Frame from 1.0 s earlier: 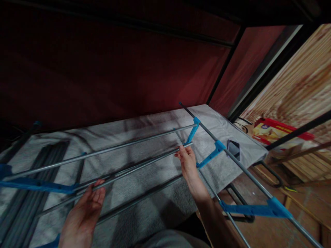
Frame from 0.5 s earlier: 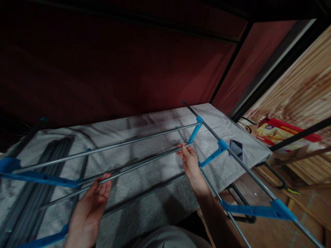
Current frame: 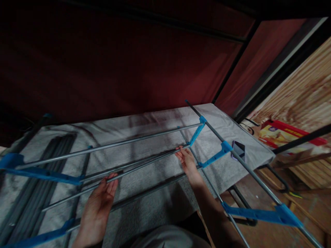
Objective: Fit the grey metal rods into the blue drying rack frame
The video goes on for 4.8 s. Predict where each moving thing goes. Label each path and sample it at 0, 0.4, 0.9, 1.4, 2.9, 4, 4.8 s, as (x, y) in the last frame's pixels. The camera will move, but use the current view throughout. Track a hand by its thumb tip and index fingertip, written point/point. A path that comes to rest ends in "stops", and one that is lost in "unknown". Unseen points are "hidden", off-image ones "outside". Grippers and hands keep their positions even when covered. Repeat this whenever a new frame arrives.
grey metal rod: (130, 172) (134, 170) (135, 168) (135, 169) (138, 164) (145, 160) (148, 159)
left hand: (108, 181)/(108, 178) (114, 179)/(113, 177) (118, 178)/(117, 175) (118, 177)/(118, 174) (110, 169)/(115, 174) (55, 190)/(49, 188) (70, 169)/(67, 171)
right hand: (180, 148)/(183, 151) (182, 145)/(184, 147) (183, 142)/(184, 144) (183, 142)/(184, 143) (162, 161)/(157, 155) (165, 155)/(156, 152) (165, 155)/(157, 152)

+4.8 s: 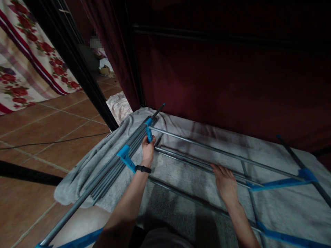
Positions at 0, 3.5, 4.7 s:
grey metal rod: (199, 166) (189, 163) hidden
left hand: (155, 138)/(153, 138) (147, 138)/(150, 142) (150, 141)/(153, 144)
right hand: (218, 175)/(211, 165) (151, 144)/(152, 144) unknown

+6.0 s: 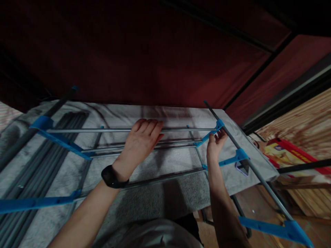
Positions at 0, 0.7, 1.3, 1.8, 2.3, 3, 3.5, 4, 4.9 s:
blue and grey drying rack frame: (155, 169) (156, 168) (156, 167) (157, 167) (154, 168) (149, 170) stops
left hand: (160, 135)/(164, 128) (160, 130)/(158, 130) (159, 131)/(159, 131) (160, 130)/(158, 130) (162, 129)/(158, 132) (155, 133)/(151, 132) (155, 134)/(153, 132) (85, 159)/(75, 154) (81, 149)/(79, 150)
right hand: (212, 136)/(221, 129) (211, 125)/(212, 125) (214, 125)/(212, 128) (213, 128)/(210, 130) stops

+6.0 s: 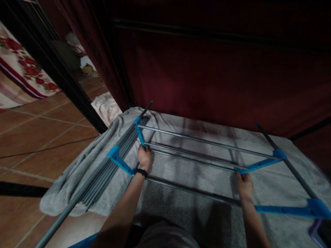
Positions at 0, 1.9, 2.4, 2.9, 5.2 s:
blue and grey drying rack frame: (186, 179) (192, 169) (192, 171) (193, 171) (190, 171)
left hand: (147, 148)/(147, 148) (152, 145)/(152, 141) (152, 146)/(151, 142) (152, 145)/(151, 141) (127, 99)/(131, 108)

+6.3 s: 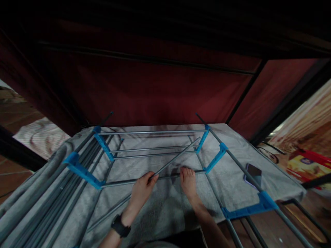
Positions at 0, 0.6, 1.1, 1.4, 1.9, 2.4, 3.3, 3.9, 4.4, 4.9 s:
grey metal rod: (153, 177) (146, 183) (149, 185) (154, 185) (156, 175) (166, 165) (165, 162) (156, 159) (163, 160) (139, 155)
left hand: (155, 176)/(155, 179) (152, 181)/(152, 180) (155, 183)/(155, 184) (158, 187)/(158, 187) (145, 181)/(149, 180) (139, 172)/(144, 170) (126, 163)/(125, 163) (136, 159)/(137, 159) (143, 159)/(143, 158) (150, 155)/(151, 155)
right hand: (182, 172)/(179, 169) (183, 205)/(179, 195) (189, 187)/(187, 184) (197, 167)/(196, 167) unknown

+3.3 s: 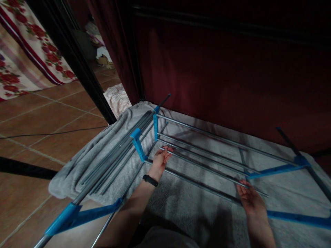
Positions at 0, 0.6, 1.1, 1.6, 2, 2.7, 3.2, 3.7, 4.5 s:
grey metal rod: (207, 169) (207, 168) (206, 166) (190, 154) (193, 127) (234, 163) (203, 159) (199, 164) (204, 169)
left hand: (168, 149)/(167, 148) (185, 157)/(184, 155) (195, 161)/(193, 159) (204, 162)/(203, 160) (203, 144)/(204, 135) (210, 168)/(214, 165) (188, 161)/(192, 157) (188, 165)/(193, 163) (174, 160)/(177, 161)

